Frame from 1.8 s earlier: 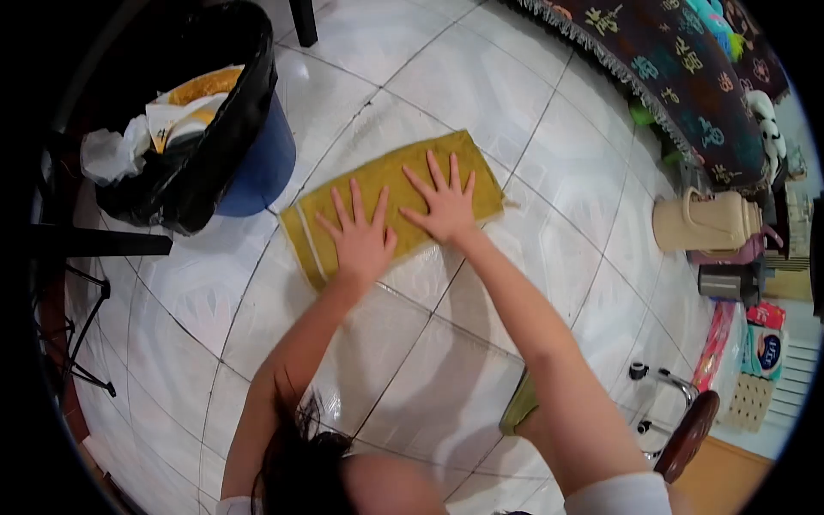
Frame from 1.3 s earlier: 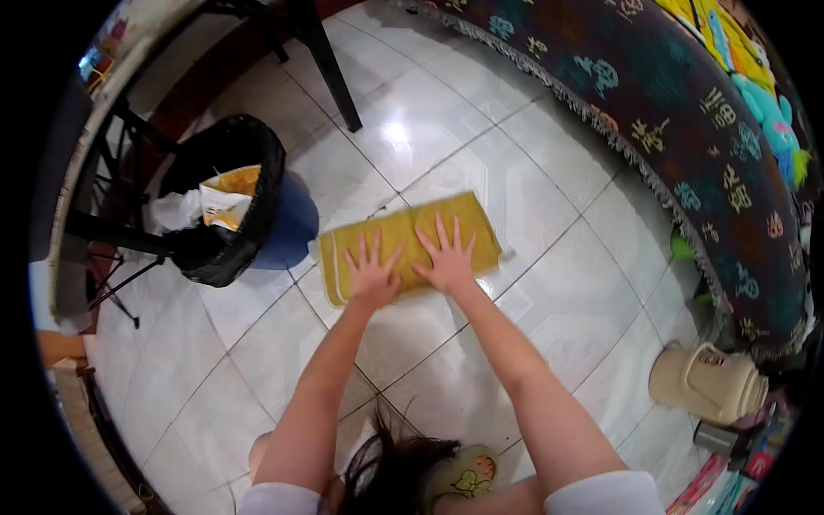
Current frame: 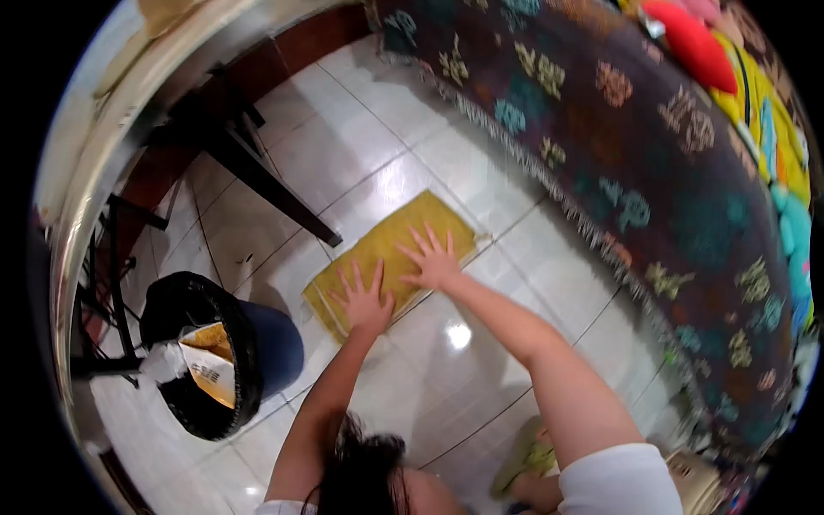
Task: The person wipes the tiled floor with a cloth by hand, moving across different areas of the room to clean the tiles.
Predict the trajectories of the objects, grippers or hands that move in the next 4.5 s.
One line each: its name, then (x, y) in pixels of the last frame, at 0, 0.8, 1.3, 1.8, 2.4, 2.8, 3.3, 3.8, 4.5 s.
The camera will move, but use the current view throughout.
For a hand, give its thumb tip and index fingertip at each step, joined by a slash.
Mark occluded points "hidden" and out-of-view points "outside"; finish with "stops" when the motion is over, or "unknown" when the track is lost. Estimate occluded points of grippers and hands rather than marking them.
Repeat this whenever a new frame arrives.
mustard yellow cloth: (390, 264) (466, 295) (450, 195) (466, 216) (488, 273) (378, 166) (395, 178) (516, 342) (440, 148)
left hand: (389, 295)/(379, 262) (469, 332)/(468, 298) (449, 218)/(446, 188) (467, 238)/(466, 208) (490, 305)/(489, 270) (377, 185)/(366, 163) (397, 201)/(387, 172) (516, 369)/(522, 335) (452, 157)/(447, 131)
right hand: (400, 283)/(397, 244) (484, 318)/(477, 282) (463, 204)/(459, 172) (484, 232)/(480, 197) (506, 292)/(500, 258) (381, 174)/(379, 150) (408, 188)/(401, 168) (535, 360)/(532, 337) (460, 147)/(464, 131)

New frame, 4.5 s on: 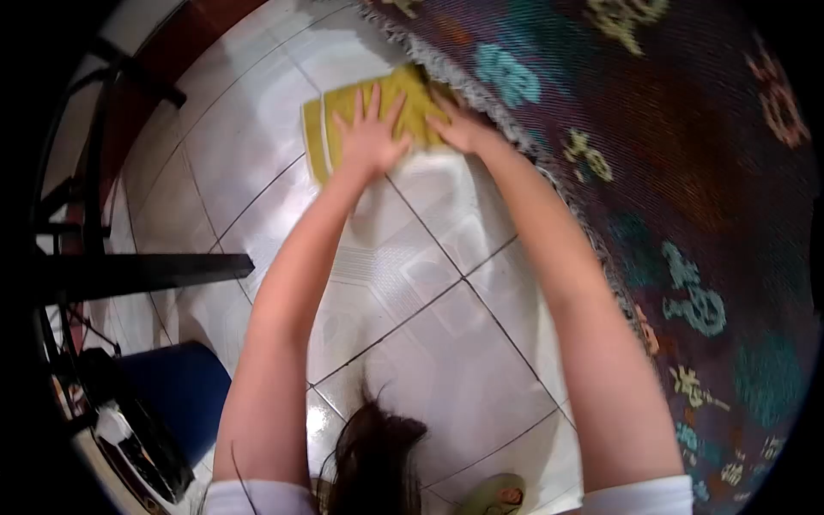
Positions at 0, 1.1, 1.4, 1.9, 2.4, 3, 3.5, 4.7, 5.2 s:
mustard yellow cloth: (393, 118) (494, 307) (499, 382) (571, 317) (575, 303) (404, 440) (529, 443) (531, 487) (598, 467)
left hand: (411, 134)/(405, 92) (477, 349)/(502, 300) (473, 412)/(510, 377) (557, 332)/(575, 292) (571, 308)/(582, 273) (376, 446)/(405, 431) (510, 464)/(546, 441) (508, 497)/(542, 488) (584, 477)/(614, 463)
right hand: (424, 118)/(435, 91) (513, 338)/(516, 301) (500, 412)/(517, 381) (579, 331)/(590, 316) (585, 314)/(600, 298) (399, 468)/(418, 450) (523, 461)/(548, 446) (511, 501)/(531, 492) (589, 475)/(616, 468)

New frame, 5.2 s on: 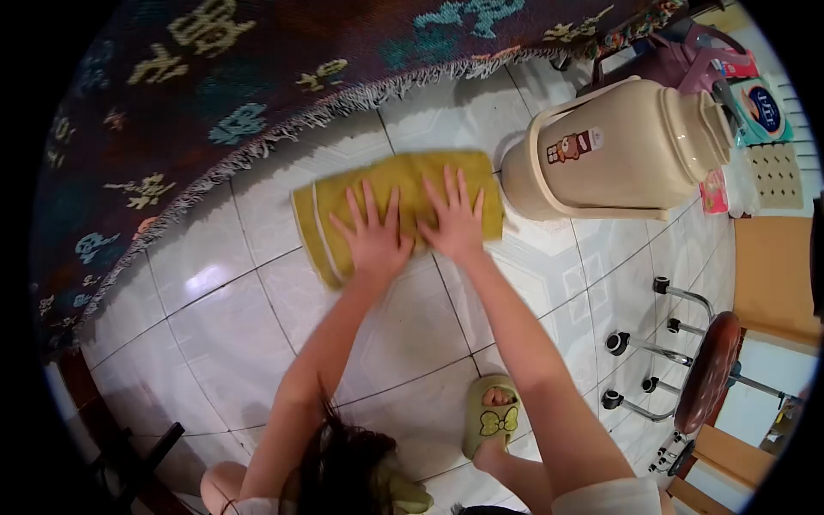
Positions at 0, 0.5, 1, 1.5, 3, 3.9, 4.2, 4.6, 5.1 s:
mustard yellow cloth: (397, 211) (420, 116) (353, 264) (318, 281) (602, 250) (602, 227) (557, 279) (441, 341) (374, 357)
left hand: (403, 235)/(394, 188) (422, 124)/(413, 90) (340, 303)/(348, 257) (328, 324)/(305, 281) (599, 273)/(605, 237) (593, 253)/(605, 222) (539, 312)/(556, 276) (432, 389)/(424, 351) (391, 396)/(368, 364)
right hand: (418, 221)/(427, 178) (427, 113)/(441, 90) (357, 294)/(371, 262) (335, 308)/(321, 268) (600, 261)/(615, 237) (598, 243)/(609, 220) (551, 301)/(563, 273) (451, 372)/(448, 338) (395, 374)/(379, 344)

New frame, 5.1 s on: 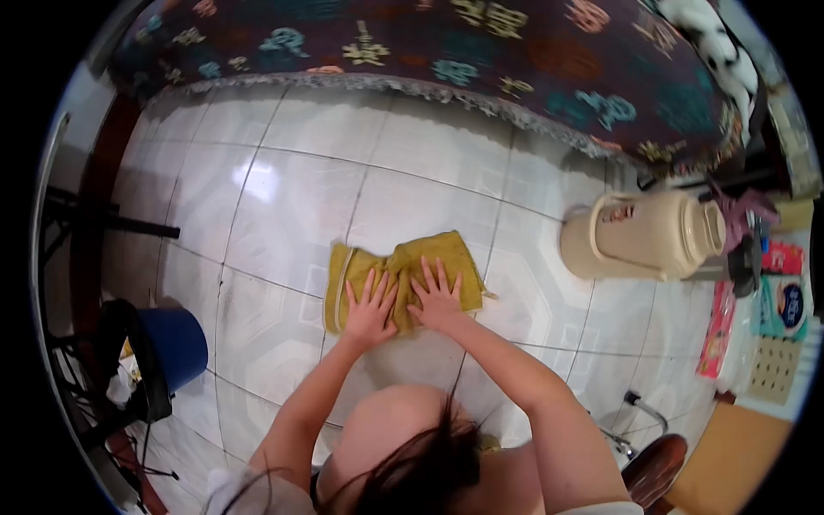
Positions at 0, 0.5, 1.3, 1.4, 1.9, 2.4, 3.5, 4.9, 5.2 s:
mustard yellow cloth: (403, 283) (401, 223) (385, 261) (374, 286) (366, 335) (406, 415) (365, 387) (324, 462) (384, 486)
left hand: (391, 323)/(395, 284) (394, 248)/(404, 208) (379, 290)/(380, 252) (370, 319)/(367, 281) (376, 364)/(358, 334) (432, 435)/(404, 423) (390, 400)/(352, 387) (344, 469)/(315, 466) (408, 491)/(376, 491)
right hand: (408, 307)/(411, 278) (407, 244)/(422, 220) (396, 288)/(400, 256) (390, 313)/(388, 281) (396, 356)/(378, 332) (442, 425)/(417, 413) (388, 392)/(360, 371) (342, 468)/(313, 456) (408, 489)/(377, 485)

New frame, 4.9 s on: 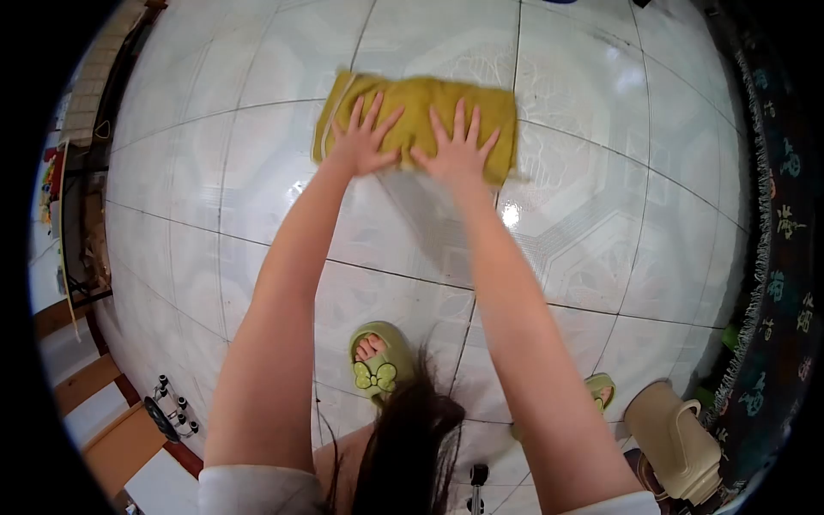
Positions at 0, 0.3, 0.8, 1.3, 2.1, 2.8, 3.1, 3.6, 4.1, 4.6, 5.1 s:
mustard yellow cloth: (416, 125) (373, 219) (377, 217) (420, 140) (490, 20) (372, 195) (325, 190) (213, 169) (254, 204) (241, 195) (223, 177)
left hand: (397, 155)/(400, 110) (358, 256)/(355, 206) (361, 255)/(356, 203) (404, 169)/(396, 124) (481, 38)/(488, 5) (383, 228)/(362, 187) (345, 217)/(316, 186) (225, 179)/(204, 174) (272, 226)/(247, 209) (256, 204)/(233, 196) (239, 185)/(219, 185)
right hand: (412, 153)/(433, 109) (374, 258)/(386, 209) (378, 256)/(381, 204) (422, 162)/(425, 126) (497, 33)/(515, 16) (402, 222)/(396, 188) (352, 205)/(335, 177) (221, 171)/(208, 152) (272, 210)/(250, 185) (255, 195)/(239, 171) (231, 176)/(214, 163)

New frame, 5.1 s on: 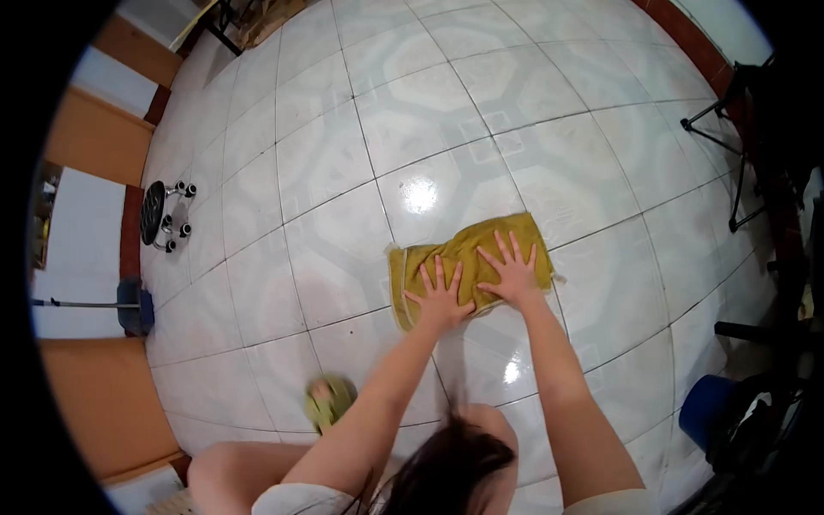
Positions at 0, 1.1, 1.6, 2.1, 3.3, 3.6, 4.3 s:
mustard yellow cloth: (471, 270) (465, 90) (402, 148) (417, 148) (480, 74) (479, 76) (369, 92)
left hand: (474, 304)/(458, 263) (451, 100)/(471, 79) (381, 164)/(408, 144) (395, 168)/(418, 144) (467, 77)/(490, 68) (470, 76)/(491, 68) (354, 95)/(376, 83)
right hand: (478, 288)/(479, 248) (463, 102)/(485, 92) (389, 174)/(412, 158) (418, 165)/(436, 147) (471, 87)/(496, 86) (473, 86)/(498, 87) (355, 103)/(377, 94)

